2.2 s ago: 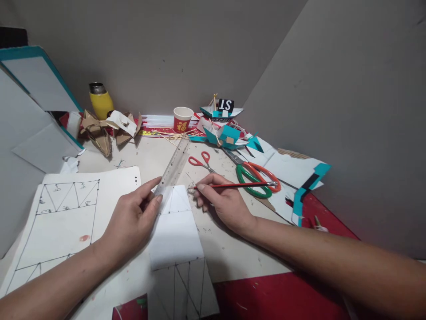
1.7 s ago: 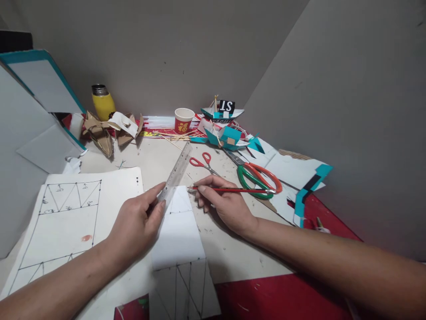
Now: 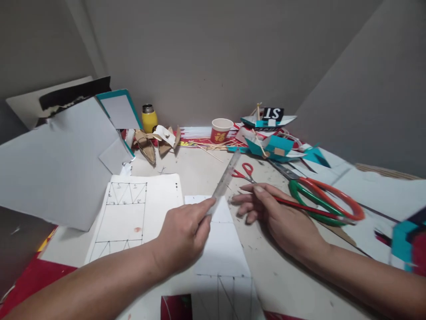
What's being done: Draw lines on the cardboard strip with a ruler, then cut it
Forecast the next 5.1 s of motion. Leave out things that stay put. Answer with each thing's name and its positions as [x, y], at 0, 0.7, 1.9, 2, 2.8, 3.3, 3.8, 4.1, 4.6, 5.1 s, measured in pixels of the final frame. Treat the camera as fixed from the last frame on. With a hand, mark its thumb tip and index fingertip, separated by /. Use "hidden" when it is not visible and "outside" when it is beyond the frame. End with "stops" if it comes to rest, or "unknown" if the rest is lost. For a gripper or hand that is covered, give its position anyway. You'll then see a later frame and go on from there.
clear plastic ruler: [224, 182] [234, 176] [226, 184] [226, 183] [203, 179] [197, 178] [197, 167] [218, 192] [224, 192] [226, 195]
red pencil: [298, 206] [288, 177] [278, 191] [277, 191] [315, 183] [353, 230] [314, 319] [359, 241] [297, 192] [298, 187]
left hand: [209, 217]/[216, 200] [211, 220]/[213, 199] [214, 219]/[212, 214] [213, 219]/[210, 217] [201, 205]/[199, 208] [201, 192]/[192, 194] [199, 198]/[188, 196] [214, 214]/[205, 215] [223, 213]/[214, 213] [220, 212]/[214, 213]
right hand: [252, 182]/[242, 189] [234, 164]/[236, 168] [222, 178]/[224, 181] [222, 178]/[223, 181] [262, 178]/[252, 187] [273, 197]/[257, 198] [267, 291]/[240, 268] [292, 212]/[268, 202] [268, 178]/[255, 180] [261, 179]/[251, 185]

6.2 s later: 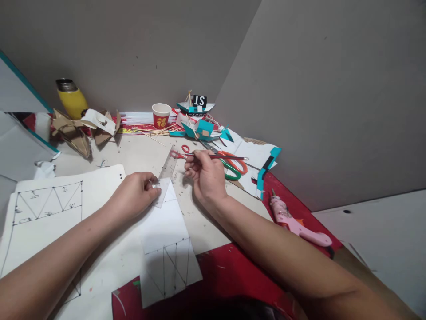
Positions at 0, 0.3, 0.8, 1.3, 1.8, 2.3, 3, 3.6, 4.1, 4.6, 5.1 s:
red pencil: [216, 156] [206, 159] [206, 163] [202, 163] [201, 162] [202, 163] [201, 163] [198, 161] [205, 160] [224, 154] [209, 171]
left hand: [159, 189]/[158, 188] [161, 189]/[164, 182] [158, 191]/[165, 178] [158, 193]/[166, 180] [153, 199]/[164, 181] [152, 199]/[164, 181] [154, 198]/[164, 181] [156, 195]/[164, 180] [160, 190]/[167, 177] [162, 190]/[165, 176] [165, 191]/[169, 177]
right hand: [193, 150]/[196, 155] [186, 155]/[190, 161] [189, 153]/[184, 153] [187, 153]/[183, 154] [186, 157]/[181, 157] [186, 157]/[181, 157] [185, 157]/[181, 157] [185, 153]/[183, 155] [187, 151]/[183, 154] [192, 148]/[187, 155] [183, 171]/[183, 172]

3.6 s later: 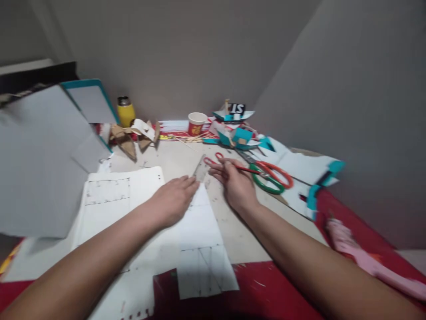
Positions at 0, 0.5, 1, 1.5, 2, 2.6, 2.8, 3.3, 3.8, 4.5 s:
red pencil: [238, 168] [246, 167] [273, 163] [252, 178] [254, 181] [251, 183] [247, 182] [245, 185] stops
left hand: [193, 196]/[200, 183] [196, 192]/[202, 180] [199, 192]/[201, 179] stops
right hand: [224, 159]/[221, 161] [226, 157]/[222, 159] [235, 154]/[228, 161] [222, 175]/[221, 177] [223, 177]/[222, 180] [220, 180]/[219, 182] [218, 182]/[217, 182] [217, 182]/[215, 182] stops

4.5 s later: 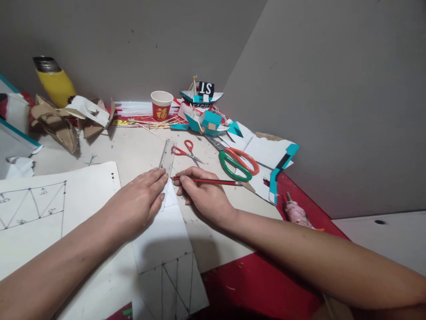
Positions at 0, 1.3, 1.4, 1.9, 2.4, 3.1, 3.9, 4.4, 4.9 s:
red pencil: [209, 181] [213, 180] [212, 180] [209, 184] [209, 183] [210, 184] [209, 189] [210, 195] [215, 182]
right hand: [180, 179]/[176, 181] [184, 177]/[181, 180] [183, 178]/[180, 181] [180, 181]/[176, 185] [180, 181]/[176, 185] [181, 183]/[175, 186] [182, 194]/[176, 201] [181, 202]/[174, 210] [185, 185]/[181, 188]

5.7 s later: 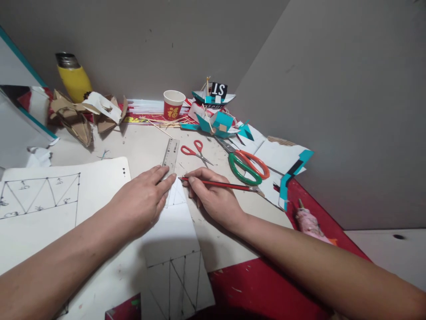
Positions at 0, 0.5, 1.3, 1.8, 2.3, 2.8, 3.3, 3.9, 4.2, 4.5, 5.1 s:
clear plastic ruler: [168, 166] [168, 167] [169, 166] [169, 166] [170, 167] [171, 161] [174, 153] [178, 165] [180, 167] [180, 162] [182, 164]
red pencil: [219, 184] [220, 184] [220, 191] [224, 182] [227, 182] [228, 183] [232, 181] [237, 182] [235, 185] stops
left hand: [167, 191]/[174, 176] [166, 191]/[173, 176] [166, 191]/[173, 176] [164, 190]/[173, 172] [162, 189]/[164, 166] [155, 171]/[160, 172] [155, 166]/[155, 163] [154, 171]/[163, 170] [154, 177]/[166, 173] stops
right hand: [189, 179]/[186, 184] [191, 185]/[186, 190] [190, 197]/[185, 203] [193, 180]/[189, 186] [197, 168]/[186, 173] [197, 167]/[186, 172] [201, 164]/[191, 168] [208, 161]/[199, 168] [203, 163]/[199, 169] [201, 165]/[198, 170] [199, 166]/[198, 171]

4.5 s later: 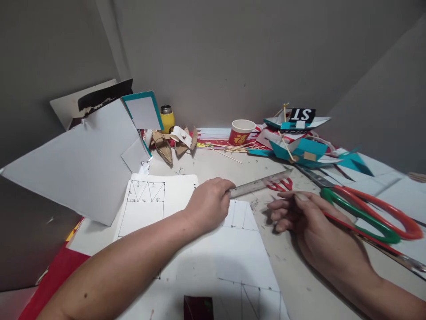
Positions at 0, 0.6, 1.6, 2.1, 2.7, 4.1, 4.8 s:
clear plastic ruler: [256, 185] [260, 187] [245, 169] [239, 169] [219, 172] [213, 182] [213, 181]
red pencil: [346, 226] [343, 225] [341, 224] [338, 221] [339, 222] [336, 222] [334, 222]
left hand: [225, 195]/[236, 193] [227, 197]/[236, 194] [234, 186]/[230, 185] [237, 192]/[230, 187] [223, 189]/[205, 152] [231, 228]/[219, 185] [234, 229]/[221, 190]

